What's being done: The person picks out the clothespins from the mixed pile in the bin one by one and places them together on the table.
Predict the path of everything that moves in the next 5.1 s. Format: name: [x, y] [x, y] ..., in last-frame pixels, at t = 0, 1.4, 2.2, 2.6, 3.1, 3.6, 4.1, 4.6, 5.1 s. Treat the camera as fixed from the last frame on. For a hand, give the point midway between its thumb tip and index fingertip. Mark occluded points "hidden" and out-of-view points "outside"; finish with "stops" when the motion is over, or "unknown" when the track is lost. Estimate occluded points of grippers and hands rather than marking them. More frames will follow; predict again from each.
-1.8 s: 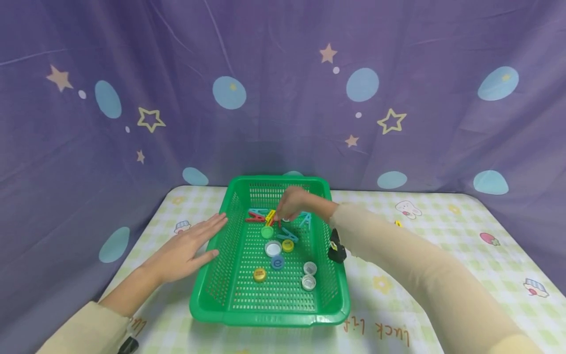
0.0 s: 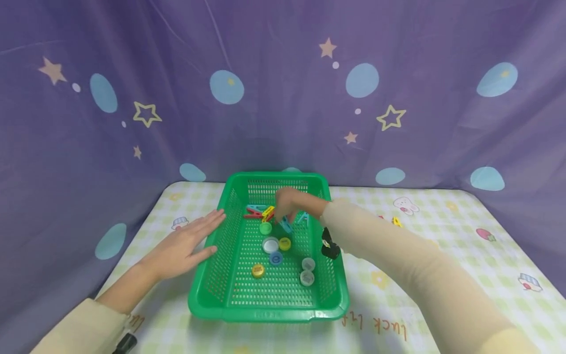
light blue clothespin: [286, 225] [302, 219] [327, 208] [342, 211] [363, 225] [377, 239] [376, 242] [378, 243] [380, 246]
right hand: [274, 219] [298, 213] [318, 206] [335, 209] [355, 222] [372, 236] [370, 242] [372, 243] [372, 235]

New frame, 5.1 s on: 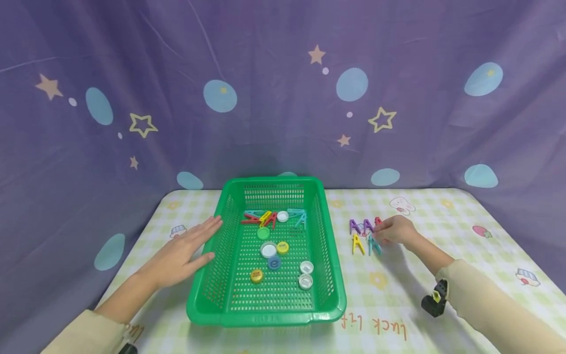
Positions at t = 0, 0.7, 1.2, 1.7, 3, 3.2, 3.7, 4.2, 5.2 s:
light blue clothespin: [302, 220] [302, 220] [302, 220] [302, 220] [289, 233] [285, 235] [284, 238] [280, 237] [270, 237]
right hand: [368, 236] [333, 197] [295, 190] [269, 196] [268, 227] [267, 226] [268, 236] [267, 237] [260, 238]

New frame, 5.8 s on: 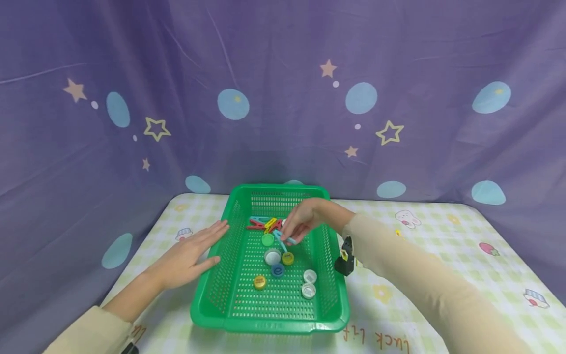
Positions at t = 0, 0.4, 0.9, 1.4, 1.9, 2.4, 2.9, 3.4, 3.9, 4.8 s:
light blue clothespin: [283, 240] [298, 233] [331, 232] [367, 242] [387, 252] [392, 256] [391, 255] [391, 255] [395, 259] [395, 259]
right hand: [275, 240] [289, 233] [323, 229] [360, 238] [381, 248] [384, 254] [385, 254] [389, 250] [379, 231] [316, 193]

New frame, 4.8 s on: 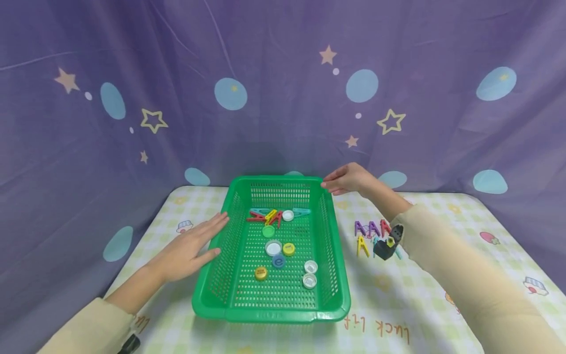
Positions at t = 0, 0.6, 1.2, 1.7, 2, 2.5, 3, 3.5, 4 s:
light blue clothespin: [302, 212] [302, 212] [302, 212] [299, 214] [298, 215] [295, 216] [289, 208] [293, 212] [309, 207]
right hand: [317, 185] [281, 191] [288, 210] [294, 220] [293, 220] [294, 213] [289, 211] [291, 214] [306, 210]

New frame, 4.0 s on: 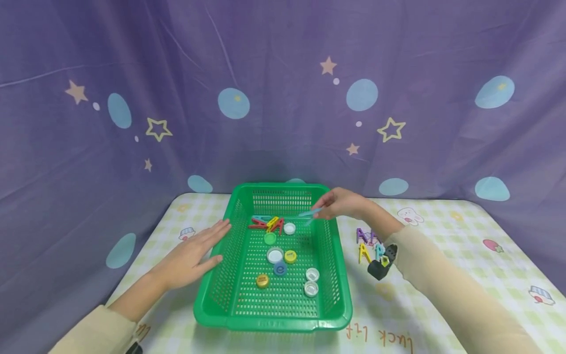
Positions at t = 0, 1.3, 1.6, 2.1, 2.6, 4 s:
light blue clothespin: [310, 213] [392, 229] [404, 239] [411, 251] stops
right hand: [307, 217] [385, 230] [397, 238] [404, 251] [403, 251] [361, 204]

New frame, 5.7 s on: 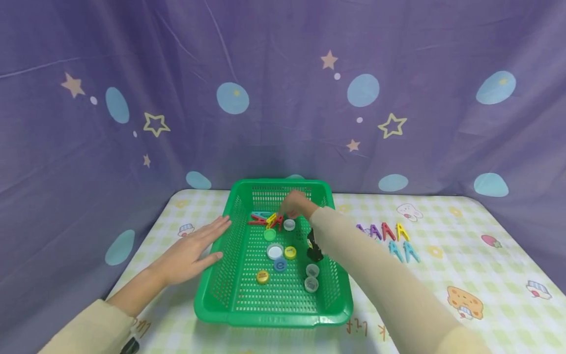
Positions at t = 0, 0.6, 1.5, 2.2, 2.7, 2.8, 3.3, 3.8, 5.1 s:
red clothespin: [279, 221] [282, 223] [288, 225] [278, 220] [280, 216] [281, 215] [286, 213] [307, 212] [364, 246]

